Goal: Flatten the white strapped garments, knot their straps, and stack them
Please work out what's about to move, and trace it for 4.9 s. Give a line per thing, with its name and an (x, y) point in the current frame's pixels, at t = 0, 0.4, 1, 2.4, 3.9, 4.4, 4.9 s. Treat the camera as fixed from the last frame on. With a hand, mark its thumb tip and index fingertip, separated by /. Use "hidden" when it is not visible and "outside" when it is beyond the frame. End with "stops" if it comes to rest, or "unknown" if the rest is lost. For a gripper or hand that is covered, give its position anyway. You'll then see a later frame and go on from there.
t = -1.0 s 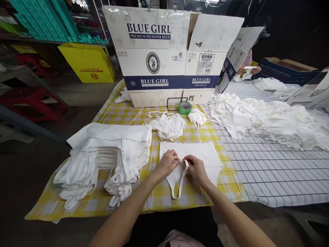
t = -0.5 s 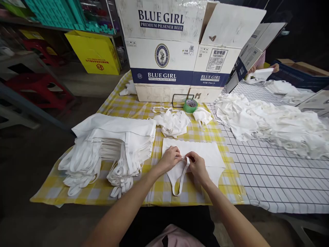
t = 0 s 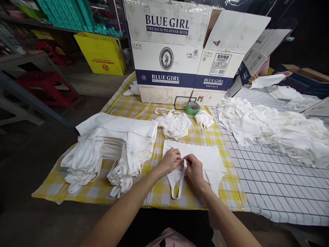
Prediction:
left hand: (183, 160)/(182, 164) (185, 161)/(183, 164) (178, 167)/(186, 163) (169, 142)/(166, 144) (163, 156)/(159, 161) (176, 157)/(175, 147) (166, 149)/(162, 145)
right hand: (188, 161)/(185, 161) (187, 160)/(185, 160) (190, 186)/(184, 180) (217, 146)/(218, 145) (221, 156)/(222, 160) (218, 154)/(219, 147) (219, 150)/(220, 149)

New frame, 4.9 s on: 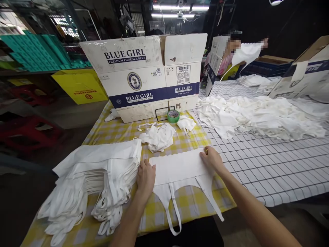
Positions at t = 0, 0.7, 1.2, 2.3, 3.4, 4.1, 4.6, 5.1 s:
white strapped garment: (179, 172) (179, 169) (177, 166) (179, 163) stops
left hand: (153, 166)/(148, 162) (153, 160)/(151, 165) (155, 158)/(151, 156) unknown
right hand: (204, 152)/(205, 150) (205, 152)/(209, 156) (197, 158)/(195, 151) (187, 172)/(184, 160) (186, 174)/(186, 174) (185, 165)/(181, 166) (182, 156)/(182, 160) (188, 162)/(186, 160)

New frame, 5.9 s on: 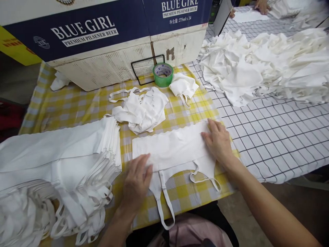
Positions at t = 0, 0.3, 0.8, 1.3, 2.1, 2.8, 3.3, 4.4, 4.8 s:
white strapped garment: (175, 152) (175, 152) (172, 152) (184, 152) (189, 178) (194, 180) (194, 180) (190, 224) hidden
left hand: (150, 166)/(149, 154) (139, 145)/(131, 146) (132, 143)/(128, 142) (154, 160)/(158, 155) (150, 176)/(155, 160) (154, 175)/(159, 161) (153, 178)/(157, 163) (118, 213)/(120, 179) outside
right hand: (203, 132)/(207, 120) (206, 128)/(208, 130) (209, 128)/(213, 131) (212, 121)/(216, 126) (227, 140)/(226, 143) (229, 142)/(227, 146) (229, 142)/(228, 145) (249, 159)/(234, 150) (248, 196)/(236, 181)

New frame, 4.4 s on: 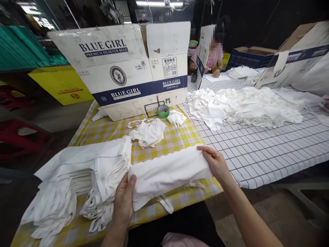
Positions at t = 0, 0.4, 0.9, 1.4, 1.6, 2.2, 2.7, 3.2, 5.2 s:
white strapped garment: (170, 173) (150, 176) (123, 188) outside (72, 171) (92, 161) (94, 159) (77, 163) (77, 163)
white strapped garment: (149, 132) (149, 132) (149, 132) (149, 132) (149, 132) (149, 132) (148, 136) (148, 136) (165, 177)
left hand: (136, 176)/(136, 166) (97, 195)/(100, 187) (78, 218)/(97, 203) outside (14, 160)/(24, 161) (54, 153)/(57, 157) (75, 163)/(76, 155) (125, 189)/(129, 168) (162, 196)/(165, 206)
right hand: (204, 152)/(199, 149) (193, 158)/(190, 154) (153, 156)/(154, 154) (85, 175)/(87, 182) (106, 147)/(104, 149) (121, 144)/(116, 145) (141, 144)/(140, 139) (135, 137)/(134, 137) (175, 170)/(173, 162)

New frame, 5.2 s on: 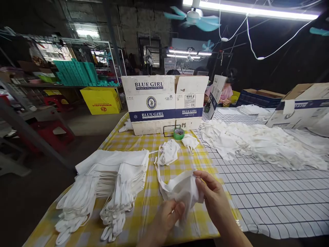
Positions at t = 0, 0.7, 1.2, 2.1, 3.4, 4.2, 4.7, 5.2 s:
white strapped garment: (182, 192) (185, 217) (169, 220) (171, 213) (184, 198) (204, 182) hidden outside
left hand: (184, 203)/(184, 217) (176, 187)/(173, 178) (178, 198)/(180, 188) (180, 194)/(183, 192) (161, 163)/(166, 160) (139, 140)/(141, 134) (99, 170)/(101, 171) (120, 220)/(115, 221)
right hand: (198, 180)/(195, 175) (217, 182)/(208, 180) (181, 181)/(180, 189) (171, 244)/outside (208, 219)/(205, 212) (253, 169)/(254, 164) unknown

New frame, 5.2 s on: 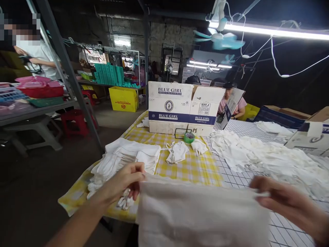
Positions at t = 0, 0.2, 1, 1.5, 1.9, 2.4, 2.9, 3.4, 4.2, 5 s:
white strapped garment: (203, 216) (187, 202) (190, 186) (189, 184) (188, 183) (188, 185) (191, 183) (191, 179) (190, 183) (189, 182)
left hand: (145, 179)/(141, 180) (159, 179)/(157, 180) (168, 170)/(168, 167) (167, 168)/(165, 172) (169, 169)/(166, 171) (168, 166)/(167, 169) (171, 167)/(168, 168) (170, 162)/(168, 165) (170, 168)/(168, 164) (174, 181)/(177, 170)

